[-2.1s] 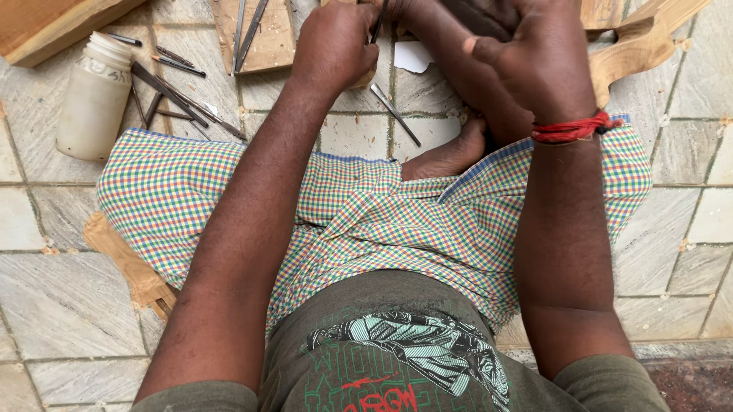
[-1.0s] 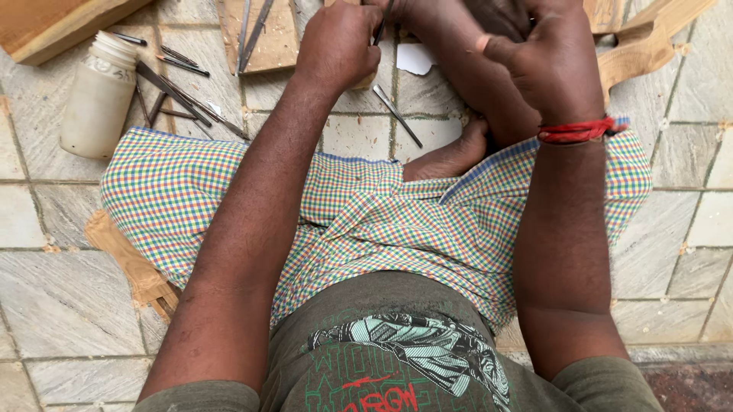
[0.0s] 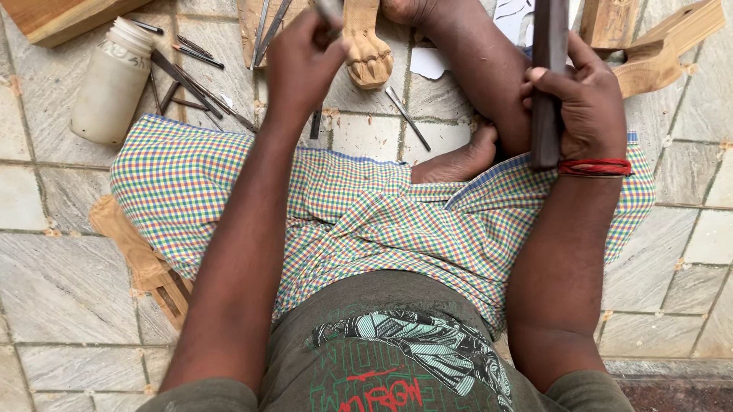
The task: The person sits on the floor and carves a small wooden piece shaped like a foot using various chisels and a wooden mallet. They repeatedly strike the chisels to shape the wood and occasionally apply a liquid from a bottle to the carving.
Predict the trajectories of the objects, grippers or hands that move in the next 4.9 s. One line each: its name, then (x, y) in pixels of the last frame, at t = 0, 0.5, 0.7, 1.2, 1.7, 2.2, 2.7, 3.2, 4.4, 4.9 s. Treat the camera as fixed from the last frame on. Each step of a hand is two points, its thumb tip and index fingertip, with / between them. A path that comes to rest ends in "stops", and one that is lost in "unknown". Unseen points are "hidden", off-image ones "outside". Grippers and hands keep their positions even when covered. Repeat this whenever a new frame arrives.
white plastic bottle: (111, 82) (111, 82) (111, 82) (111, 82) (111, 82) (111, 82) (111, 82) (111, 46) (278, 90) (262, 92)
dark wooden bar mallet: (549, 74) (534, 51) (513, 42) (568, 13) outside stops
small steel chisel: (328, 14) (314, 93) (305, 88) (319, 88) (319, 83) (355, 137) (401, 87) (386, 75) (405, 83) (405, 83)
left hand: (345, 41)/(337, 24) (337, 131)/(327, 124) (339, 128)/(325, 124) (318, 110)/(304, 109) (324, 106)/(308, 109) (366, 156)/(349, 150) (154, 88)/(137, 71) (123, 90)/(67, 44) (249, 91)/(264, 63) (253, 111)/(262, 70)
right hand: (537, 70)/(548, 26) (531, 45)/(528, 33) (506, 74)/(529, 45) (578, 16)/outside (569, 14)/outside (380, 122)/(379, 128) (403, 92)/(408, 78) (395, 91)/(397, 70) (348, 90)/(314, 107) (347, 133)/(339, 115)

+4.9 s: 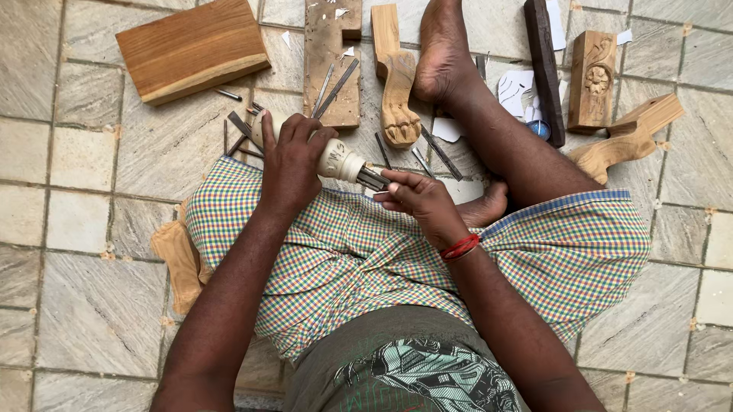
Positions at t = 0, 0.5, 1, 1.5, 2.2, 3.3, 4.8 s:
bunch of thin steel chisels: (374, 180) (370, 184) (382, 190) (391, 186) (427, 182) (428, 170) (429, 164)
left hand: (318, 164)/(334, 134) (318, 162)/(336, 135) (333, 165)/(352, 139) (331, 170)/(350, 140) (307, 162)/(328, 130) (307, 164)/(327, 130) (339, 155)/(357, 133)
right hand: (393, 187)/(385, 173) (392, 190)/(386, 179) (380, 187)/(373, 178) (381, 191)/(381, 182) (444, 201)/(458, 214) (471, 166)/(469, 157) (411, 186)/(399, 182)

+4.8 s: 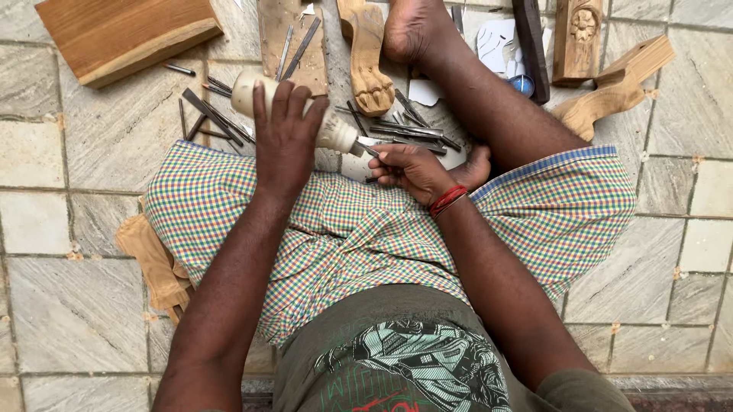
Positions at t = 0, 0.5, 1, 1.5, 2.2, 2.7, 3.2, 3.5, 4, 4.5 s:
white plastic bottle: (295, 114) (296, 122) (302, 120) (306, 117) (311, 119) (311, 118) (111, 86) (87, 121) (93, 120) (115, 111)
flat chisel with red band: (385, 147) (385, 147) (385, 147) (385, 147) (385, 147) (385, 147) (385, 147) (378, 145) (389, 130) (492, 107)
left hand: (304, 125)/(321, 98) (300, 141)/(315, 103) (302, 138)/(321, 103) (307, 132)/(329, 104) (311, 138)/(330, 102) (311, 135)/(320, 98) (158, 103)/(67, 74) (114, 123)/(39, 112) (131, 126)/(51, 111) (153, 126)/(79, 101)
right hand: (386, 152)/(373, 149) (403, 142)/(400, 122) (433, 122)/(430, 112) (373, 149)/(374, 153) (394, 141)/(395, 147) (450, 115)/(447, 99) (422, 156)/(419, 149) (392, 158)/(395, 154) (393, 145)/(396, 141) (495, 115)/(494, 110)

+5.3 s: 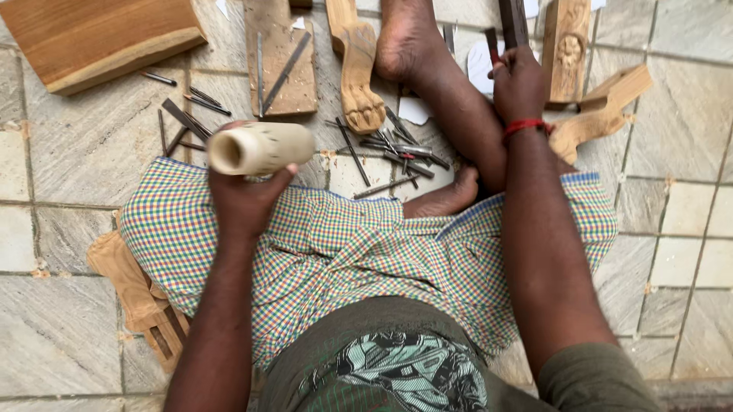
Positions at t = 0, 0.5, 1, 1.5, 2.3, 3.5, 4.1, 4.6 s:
white plastic bottle: (261, 149) (299, 160) (299, 160) (294, 164) (302, 160) stops
flat chisel with red band: (494, 48) (494, 45) (474, 68) (476, 89) stops
left hand: (297, 170)/(245, 128) (319, 181)/(287, 138) (319, 183)/(282, 139) (292, 187)/(249, 126) (324, 237)/(337, 227) (407, 254)/(398, 268) (404, 254)/(394, 268) (401, 255)/(386, 269)
right hand: (498, 64)/(503, 63) (505, 62)/(502, 58) (486, 80)/(488, 81) (426, 154)/(428, 157) (424, 153)/(428, 150) (451, 225)/(436, 225) (445, 223)/(434, 220) (442, 229)/(435, 227)

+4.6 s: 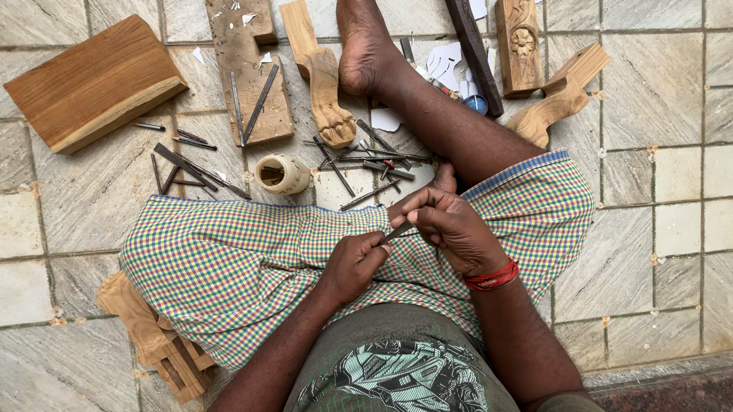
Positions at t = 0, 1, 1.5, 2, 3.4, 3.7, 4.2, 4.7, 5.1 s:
white plastic bottle: (282, 175) (282, 175) (282, 175) (282, 175) (322, 179) (325, 179) (336, 187) (332, 179) (306, 185)
flat steel chisel with narrow tang: (397, 232) outside outside stops
dark rod-shaped chisel: (370, 195) (370, 195) (370, 195) (383, 176) (397, 178) (389, 179) (350, 200) hidden hidden
left hand: (386, 247)/(374, 263) (377, 229)/(377, 216) (361, 213)/(364, 206) (364, 195)/(356, 192) (331, 201)/(288, 171) (334, 199)/(293, 167) (343, 209)/(312, 175) (333, 199)/(302, 166) (309, 192)/(274, 170)
right hand: (413, 213)/(407, 212) (483, 8)/(480, 10) (470, 68)/(467, 54) (415, 165)/(412, 155) (407, 168)/(403, 162) (406, 172)/(402, 163) (346, 229)/(336, 218) (389, 175)/(385, 159) (400, 168)/(404, 161)

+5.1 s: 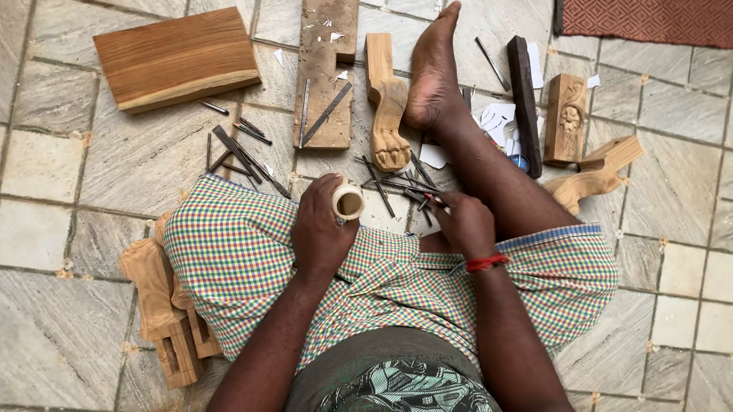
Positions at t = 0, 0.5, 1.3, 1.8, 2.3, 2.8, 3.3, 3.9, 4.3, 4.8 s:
long dark steel chisel: hidden hidden hidden (449, 189) (422, 202) (391, 211) (443, 100) (335, 45) (343, 51) (343, 51)
left hand: (358, 207)/(337, 179) (359, 210)/(338, 175) (361, 206)/(340, 171) (366, 208)/(349, 174) (364, 209)/(351, 174) (366, 213)/(356, 176) (363, 213)/(350, 177) (359, 208)/(344, 170) (363, 205)/(342, 169) (367, 209)/(352, 175)
right hand: (434, 206)/(439, 201) (398, 207)/(403, 196) (400, 207)/(405, 207) (473, 212)/(476, 205) (469, 219)/(474, 211) (425, 217)/(429, 211) (456, 129)/(463, 126) (395, 86)/(393, 76) (451, 200)/(450, 191) (447, 186)/(447, 179)

